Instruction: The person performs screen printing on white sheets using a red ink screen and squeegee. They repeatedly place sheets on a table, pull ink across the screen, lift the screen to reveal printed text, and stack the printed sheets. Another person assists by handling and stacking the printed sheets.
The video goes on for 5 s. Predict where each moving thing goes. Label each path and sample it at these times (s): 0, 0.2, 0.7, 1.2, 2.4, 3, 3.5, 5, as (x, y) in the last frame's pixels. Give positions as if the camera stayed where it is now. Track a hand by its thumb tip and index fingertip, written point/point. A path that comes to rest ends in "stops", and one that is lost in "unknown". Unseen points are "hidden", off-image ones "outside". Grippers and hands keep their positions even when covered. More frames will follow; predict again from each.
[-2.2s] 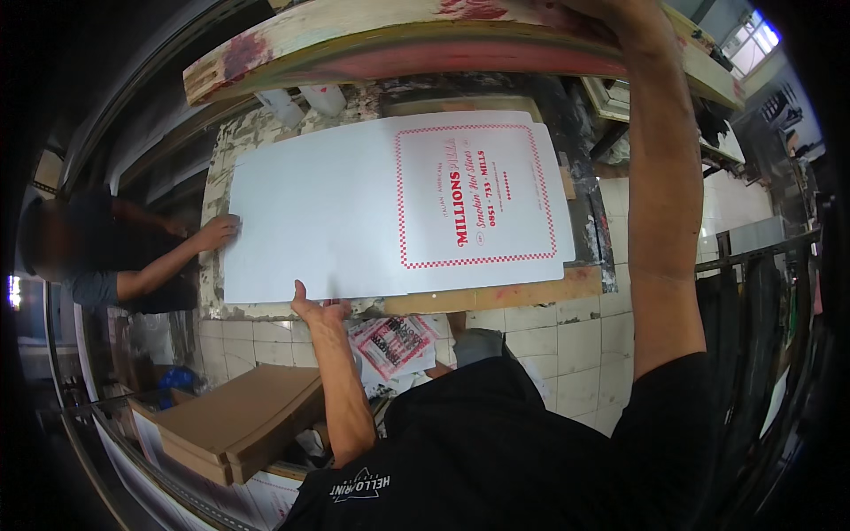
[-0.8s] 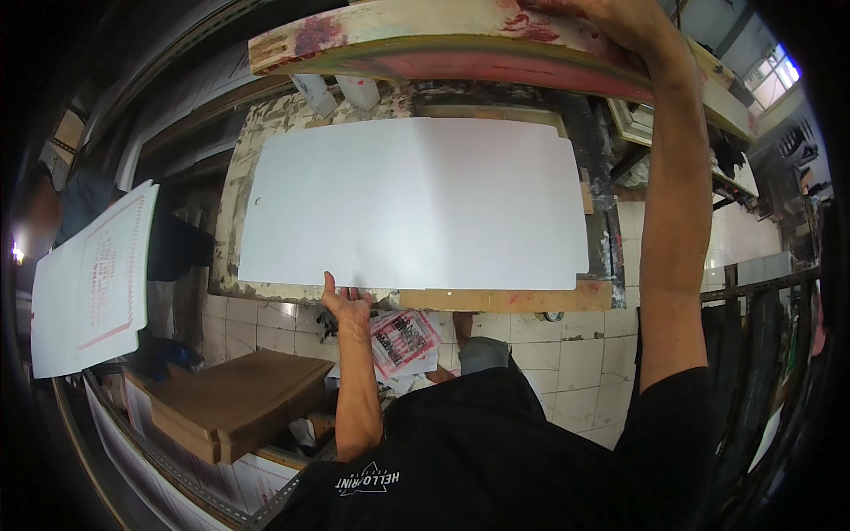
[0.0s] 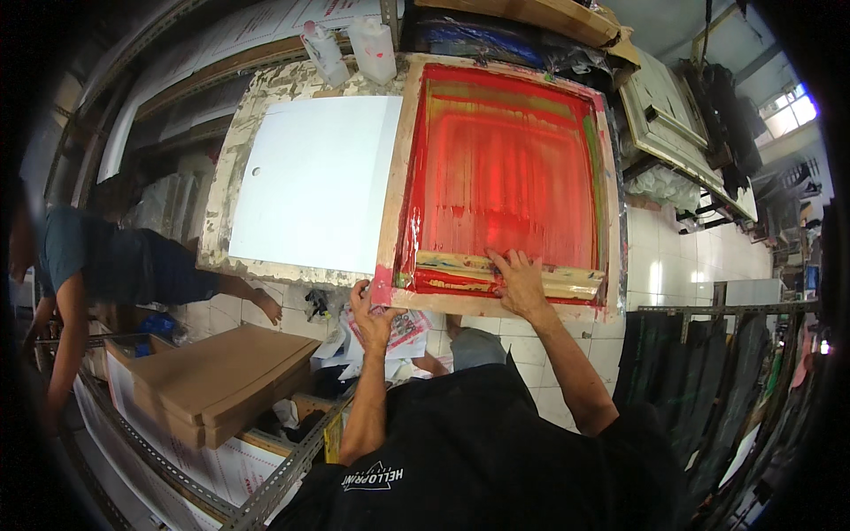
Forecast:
wooden screen printing frame with red ink: (502, 186) (503, 181) (496, 187) (498, 185) (562, 104) (549, 95) (574, 93) (512, 186)
wooden squeegee: (509, 273) (513, 239) (511, 115) (514, 105) (629, 69) (620, 61) (634, 62) (529, 269)
white cardboard sheet: (359, 186) (359, 186) (359, 186) (359, 186) (423, 187) (419, 187) (304, 206) hidden
left hand: (402, 310)/(379, 284) (406, 315)/(379, 283) (406, 323)/(381, 298) (401, 323)/(377, 297) (343, 233)/(356, 237) (318, 246)/(332, 252) (354, 241)/(342, 214) (407, 307)/(380, 273)
right hand: (498, 289)/(490, 253) (503, 251)/(498, 217) (506, 124)/(502, 92) (505, 106)/(495, 89) (613, 80)/(615, 41) (606, 76)/(609, 37) (613, 65)/(617, 26) (514, 272)/(513, 246)

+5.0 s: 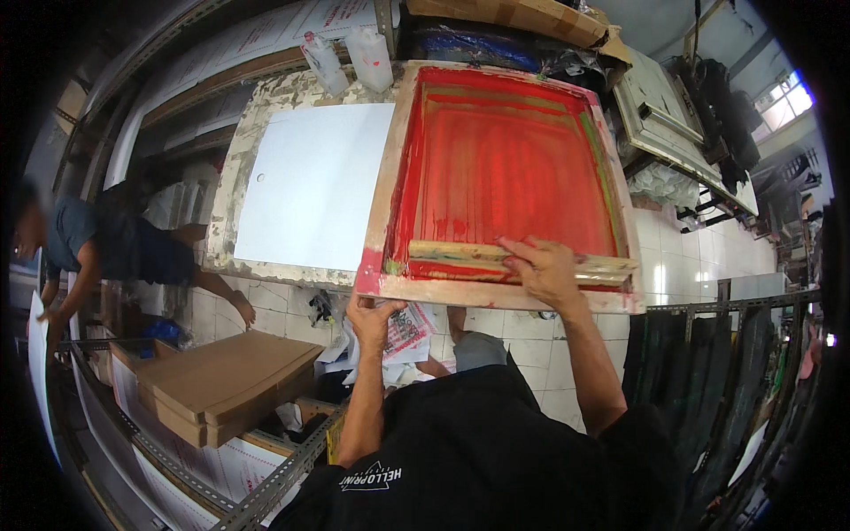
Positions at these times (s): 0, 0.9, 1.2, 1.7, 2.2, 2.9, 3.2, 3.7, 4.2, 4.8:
wooden screen printing frame with red ink: (502, 183) (491, 190) (486, 186) (496, 182) (521, 155) (528, 63) (527, 63) (539, 63) (542, 56) (545, 56)
wooden squeegee: (521, 262) (506, 124) (502, 96) (513, 168) (552, 194) (576, 26) (581, 26) (590, 24) (591, 20) (580, 22)
white cardboard sheet: (352, 189) (352, 189) (352, 189) (352, 189) (352, 189) (418, 192) (413, 193) (397, 181) (235, 218) (235, 218)
white cardboard sheet: hidden hidden hidden hidden hidden hidden hidden (439, 265) (444, 191) (422, 194)
left hand: (405, 304)/(378, 273) (405, 318)/(376, 296) (405, 315)/(377, 295) (401, 317)/(374, 296) (370, 234)/(321, 214) (332, 243)/(348, 249) (322, 244)/(336, 262) (301, 248)/(270, 251) (400, 243)/(374, 247) (331, 252)/(339, 258)
right hand: (506, 266)/(504, 240) (503, 135)/(497, 102) (498, 98)/(489, 78) (508, 172)/(496, 153) (546, 227)/(551, 166) (577, 45)/(582, 12) (578, 44)/(583, 11) (583, 41)/(589, 11) (578, 32)/(584, 9) (572, 27)/(579, 5)

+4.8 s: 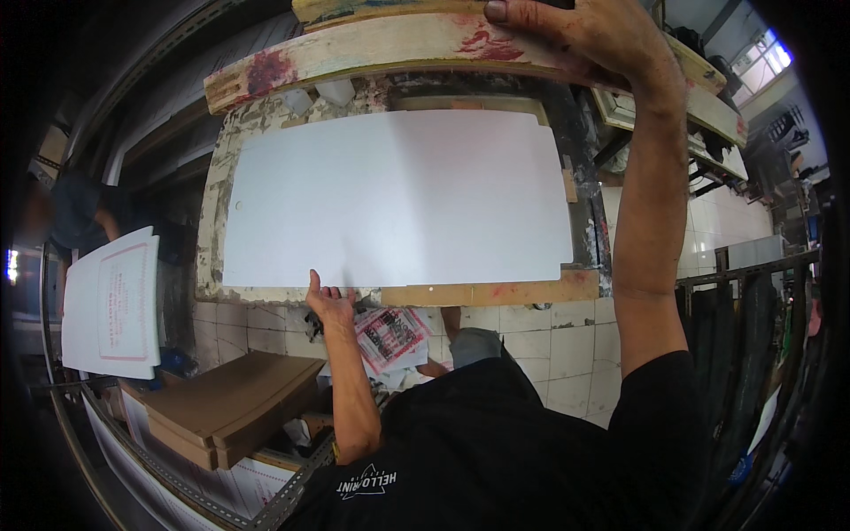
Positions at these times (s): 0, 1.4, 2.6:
wooden screen printing frame with red ink: (471, 50) (467, 183) (465, 190)
wooden squeegee: (505, 5) (485, 242) (476, 121)
white cardboard sheet: (396, 202) (331, 209) (331, 209)
left hand: (311, 270)/(322, 274) (398, 320)/(361, 297) (389, 327)/(358, 308)
right hand: (491, 13)/outside (481, 258)/(468, 222) (469, 126)/(456, 110)

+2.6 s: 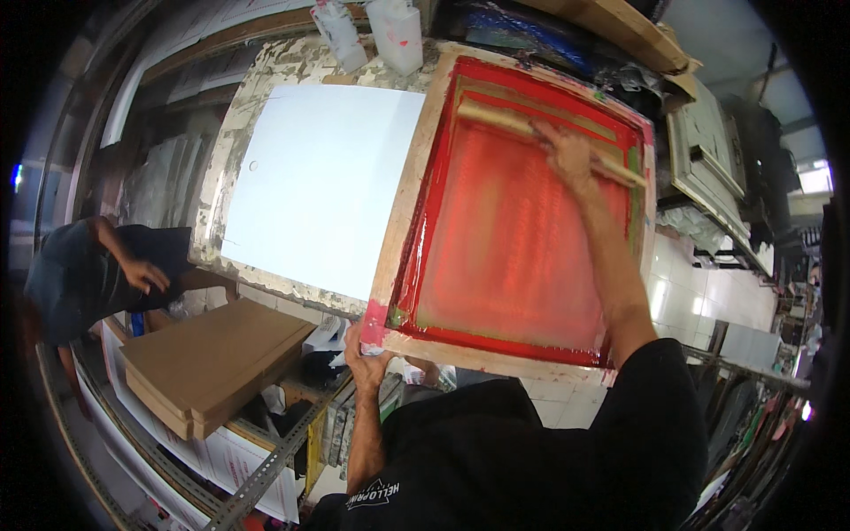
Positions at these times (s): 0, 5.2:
left hand: (397, 345)/(369, 319) (177, 361)/(177, 364)

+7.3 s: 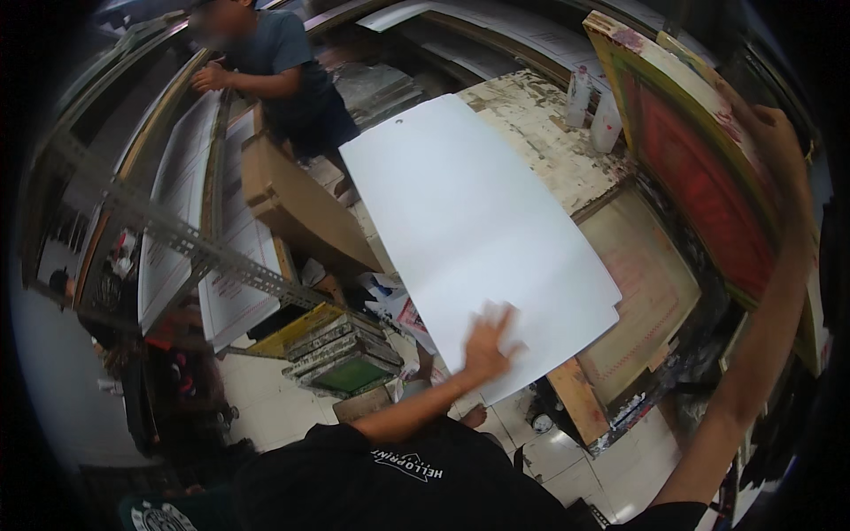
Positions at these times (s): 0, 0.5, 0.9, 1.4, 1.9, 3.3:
wooden screen printing frame with red ink: (697, 179) (702, 167) (693, 158) (697, 137) (700, 121) (737, 186)
wooden squeegee: (724, 93) (745, 126) (740, 134) (753, 127) (759, 120) (819, 259)
bunch of white and brown cardboard sheets: (478, 246) (479, 238) (486, 239) (529, 237) (552, 237) (554, 247)
left hand: (519, 341)/(505, 306) (394, 221)/(398, 226) (409, 229)/(403, 225) (451, 225)/(446, 219) (477, 225)/(464, 226) (656, 352)/(669, 333)
right hand: (745, 102)/(757, 117) (761, 151)/(776, 154) (761, 163)/(778, 167) (754, 138)/(767, 140) (740, 112)/(752, 127) (731, 130)/(747, 136)

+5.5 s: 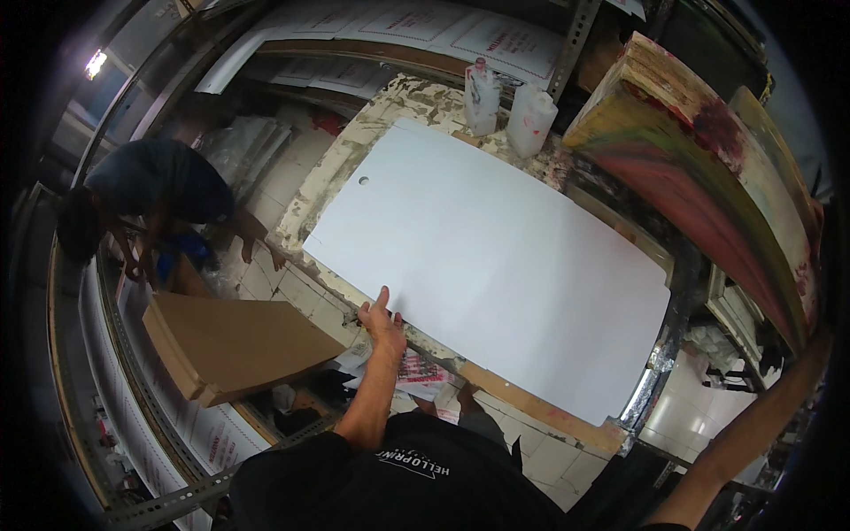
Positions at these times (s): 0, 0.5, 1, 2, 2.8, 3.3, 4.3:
wooden screen printing frame with red ink: hidden (693, 160) (732, 221) (741, 266) (795, 307) (786, 319) (704, 218)
wooden squeegee: hidden (783, 156) (740, 95) (757, 146) (822, 264) (817, 285) (776, 176)
bunch of white and brown cardboard sheets: (491, 265) (485, 267) (494, 279) (522, 287) (516, 278) (544, 292) (507, 272)
left hand: (381, 292)/(365, 303) (326, 191)/(312, 190) (343, 184)/(338, 186) (509, 385)/(556, 371) (615, 233)/(598, 207) (580, 391)/(629, 379) (450, 238)/(427, 221)

